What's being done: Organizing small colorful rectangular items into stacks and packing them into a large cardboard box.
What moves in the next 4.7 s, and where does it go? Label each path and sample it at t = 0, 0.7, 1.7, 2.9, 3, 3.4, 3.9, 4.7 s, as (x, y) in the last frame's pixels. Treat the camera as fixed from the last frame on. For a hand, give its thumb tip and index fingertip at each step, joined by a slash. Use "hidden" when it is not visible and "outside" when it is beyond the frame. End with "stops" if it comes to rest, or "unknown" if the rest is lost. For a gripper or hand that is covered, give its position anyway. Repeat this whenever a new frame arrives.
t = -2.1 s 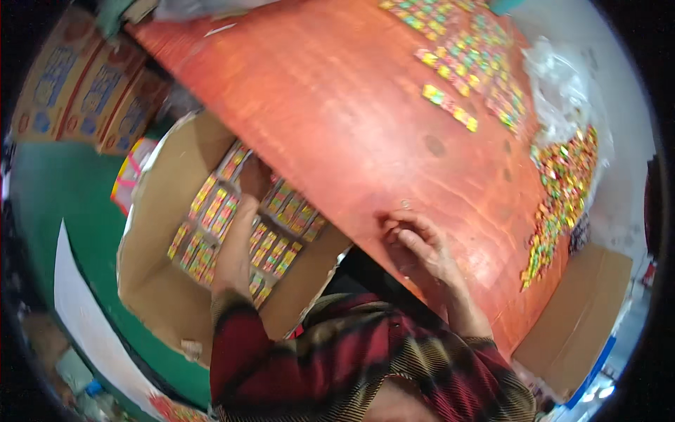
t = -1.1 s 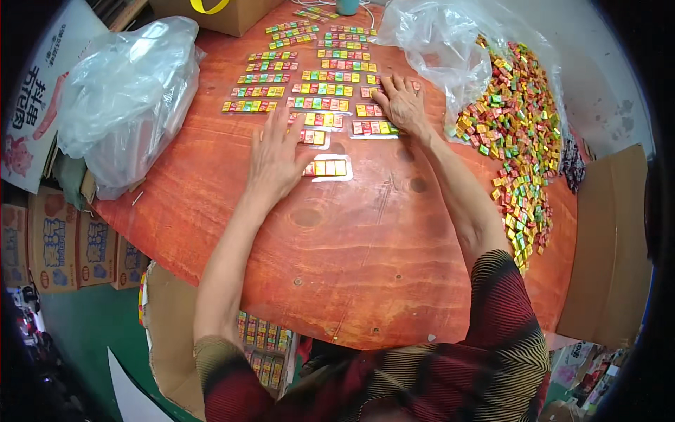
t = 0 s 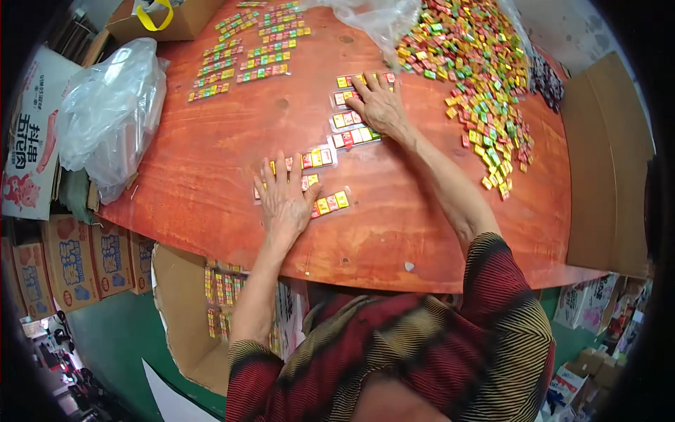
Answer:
clear pack of colorful candies: (320, 206) (399, 273) (395, 248) (398, 179) (393, 174) (395, 176) (402, 142) (396, 119)
clear pack of colorful candies: (287, 187) (372, 242) hidden hidden hidden hidden hidden hidden
clear pack of colorful candies: (302, 161) (392, 223) (397, 219) hidden hidden hidden hidden hidden
clear pack of colorful candies: (358, 136) (383, 169) (393, 170) hidden hidden hidden hidden hidden
clear pack of colorful candies: (358, 117) (387, 143) (392, 144) (392, 144) (392, 144) (392, 144) hidden hidden
clear pack of colorful candies: (360, 97) (396, 123) (399, 125) (399, 125) (399, 125) (399, 125) (399, 125) hidden
clear pack of colorful candies: (365, 80) (408, 111) stops
left hand: (319, 185)/(297, 157) (402, 251)/(389, 215) (363, 234)/(358, 209) (372, 170)/(355, 155) (371, 167)/(351, 155) (370, 168)/(352, 156) (377, 136)/(354, 126) (381, 114)/(356, 102)
right hand: (353, 102)/(359, 82) (387, 126)/(399, 105) (414, 250)/(424, 236) (416, 177)/(424, 155) (414, 175)/(425, 154) (413, 174)/(420, 159) (416, 143)/(425, 133) (418, 121)/(423, 123)

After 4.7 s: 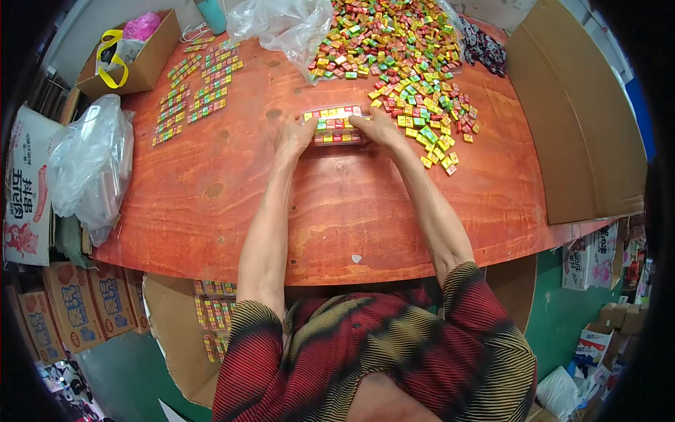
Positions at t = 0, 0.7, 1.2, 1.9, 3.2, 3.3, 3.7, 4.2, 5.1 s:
clear pack of colorful candies: (333, 123) (343, 141) (341, 150) (357, 152) (272, 199) (272, 199) (287, 197) (280, 207) (315, 300)
left hand: (322, 122)/(301, 117) (326, 119)/(299, 113) (328, 119)/(304, 111) (349, 125)/(315, 110) (267, 179)/(271, 174) (266, 180)/(272, 175) (250, 174)/(295, 161) (271, 184)/(294, 177) (300, 279)/(328, 269)
right hand: (357, 120)/(365, 122) (350, 149)/(364, 144) (338, 158)/(339, 148) (356, 164)/(350, 139) (312, 176)/(323, 161) (315, 173)/(325, 161) (304, 168)/(307, 173) (314, 153)/(309, 150) (322, 252)/(301, 254)

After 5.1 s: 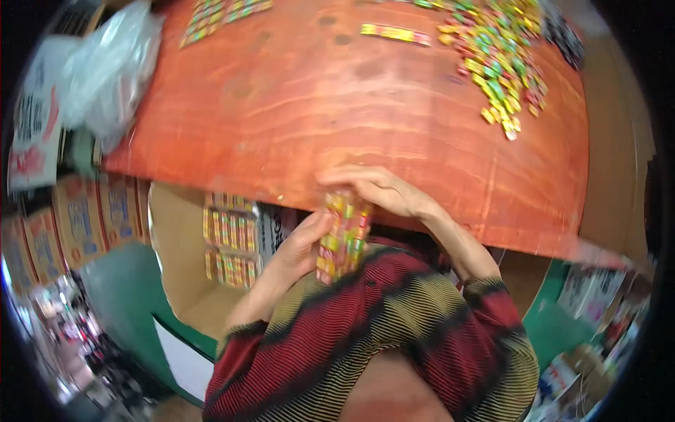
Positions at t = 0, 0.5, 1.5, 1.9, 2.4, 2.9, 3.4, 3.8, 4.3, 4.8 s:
clear pack of colorful candies: (335, 237) (319, 260) (222, 199) hidden hidden hidden hidden hidden hidden hidden
clear pack of colorful candies: (395, 34) (395, 34) (395, 34) (395, 34) (395, 34) (395, 34) (395, 43) (319, 70) stops
clear pack of colorful candies: (256, 11) (256, 11) (256, 11) (256, 11) (256, 11) (256, 11) (256, 11) (256, 11) (266, 16) (306, 53)
clear pack of colorful candies: outside outside outside outside outside outside outside outside (268, 4) (306, 36)
clear pack of colorful candies: outside outside outside outside outside outside outside outside outside (313, 25)
clear pack of colorful candies: outside outside outside outside outside outside outside outside outside (319, 8)
left hand: (325, 210)/(356, 204) (317, 260)/(348, 234) (223, 191)/(222, 189) (252, 177)/(249, 172) (242, 180)/(235, 180) (215, 213)/(210, 211) (169, 136)/(167, 129) (230, 17)/(221, 7) (282, 2)/outside (323, 34)/(303, 16)
right hand: (357, 183)/(331, 182) (333, 211)/(328, 212) (304, 200)/(303, 186) (305, 191)/(310, 178) (309, 192)/(307, 183) (302, 185)/(297, 178) (388, 59)/(390, 40) (289, 35)/(279, 14) outside (324, 20)/(326, 2)

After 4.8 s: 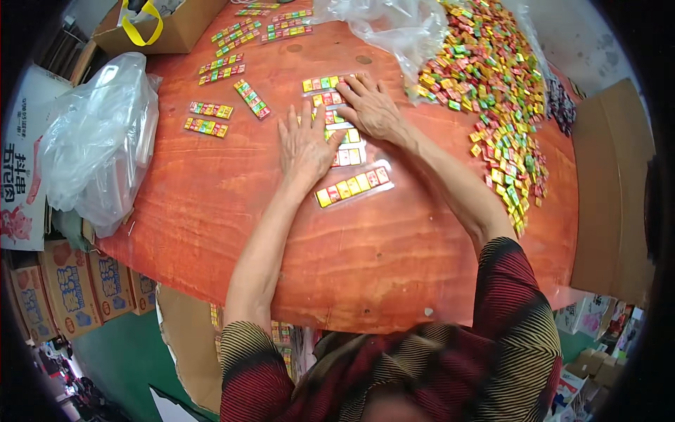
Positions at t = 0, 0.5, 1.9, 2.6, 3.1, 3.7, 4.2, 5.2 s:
clear pack of colorful candies: (353, 187) (353, 187) (377, 242) (383, 201) (385, 181) (380, 192) (362, 202) hidden
clear pack of colorful candies: (330, 158) (374, 228) hidden hidden hidden hidden hidden hidden
clear pack of colorful candies: (329, 137) (376, 205) (374, 209) hidden hidden hidden hidden hidden
clear pack of colorful candies: (332, 118) (379, 180) (381, 183) (381, 183) hidden hidden hidden hidden
clear pack of colorful candies: (339, 98) (392, 159) (405, 167) (405, 167) (405, 167) (405, 167) (394, 167) (361, 192)
clear pack of colorful candies: (329, 82) (389, 142) (397, 146) (397, 146) (397, 146) (397, 146) (397, 146) (384, 137)
left hand: (344, 133)/(320, 106) (383, 195)/(363, 162) (347, 243)/(331, 229) (361, 202)/(339, 190) (361, 184)/(339, 173) (365, 169)/(356, 158) (355, 178)/(354, 170) (353, 166)/(356, 168)
right hand: (343, 112)/(343, 88) (392, 172)/(396, 142) (410, 236)/(415, 221) (413, 206)/(416, 188) (409, 188)/(418, 171) (402, 213)/(405, 194) (416, 167)/(423, 160) (397, 135)/(405, 126)

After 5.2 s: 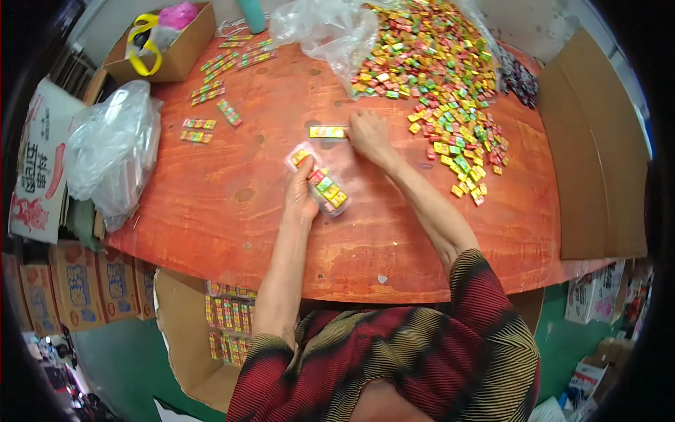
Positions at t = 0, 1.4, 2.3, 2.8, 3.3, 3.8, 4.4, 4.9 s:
clear pack of colorful candies: (336, 132) (281, 267) (207, 293) (217, 288) hidden hidden hidden hidden
clear pack of colorful candies: hidden hidden hidden hidden hidden hidden (238, 65) (261, 62)
clear pack of colorful candies: hidden hidden hidden hidden hidden hidden (237, 59) (260, 53)
clear pack of colorful candies: hidden hidden hidden hidden hidden hidden (237, 52) (261, 45)
left hand: (309, 157)/(314, 160) (285, 264)/(295, 251) (209, 285)/(211, 284) (213, 274)/(219, 275) (220, 273)/(216, 271) (222, 273)/(217, 267) (178, 294)/(178, 291) (205, 159)/(192, 140)
right hand: (350, 129)/(357, 122) (292, 276)/(294, 237) (277, 271)/(265, 252) (280, 283)/(269, 270) (278, 286)/(270, 275) (268, 293)/(260, 284) (281, 128)/(277, 117) (264, 52)/(265, 40)

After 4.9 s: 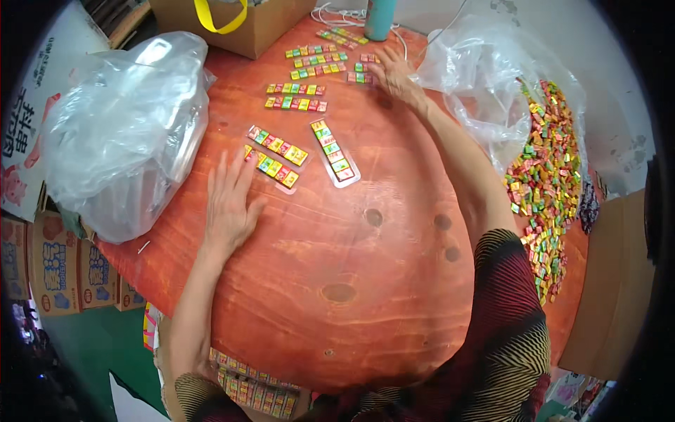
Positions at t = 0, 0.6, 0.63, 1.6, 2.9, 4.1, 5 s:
clear pack of colorful candies: (277, 146) (297, 159) (300, 163) (364, 314) hidden hidden hidden
clear pack of colorful candies: (270, 167) (292, 184) (294, 188) (364, 335) (357, 298) (379, 240) (370, 196)
clear pack of colorful candies: (370, 79) (361, 101) (359, 104) (365, 256) (368, 246) hidden hidden
clear pack of colorful candies: (377, 69) (373, 89) (371, 92) (371, 235) (372, 225) hidden hidden
clear pack of colorful candies: (382, 59) (386, 82) (385, 85) (385, 220) (382, 213) (382, 213) hidden
left hand: (271, 198)/(256, 159) (312, 178)/(293, 145) (315, 183)/(296, 149) (387, 327)/(350, 299) (340, 300)/(315, 276) (365, 243)/(331, 223) (372, 199)/(320, 183)
right hand: (376, 67)/(380, 51) (363, 93)/(375, 80) (360, 96)/(374, 83) (375, 243)/(382, 210) (391, 294)/(400, 273) (412, 243)/(416, 226) (413, 196)/(414, 178)

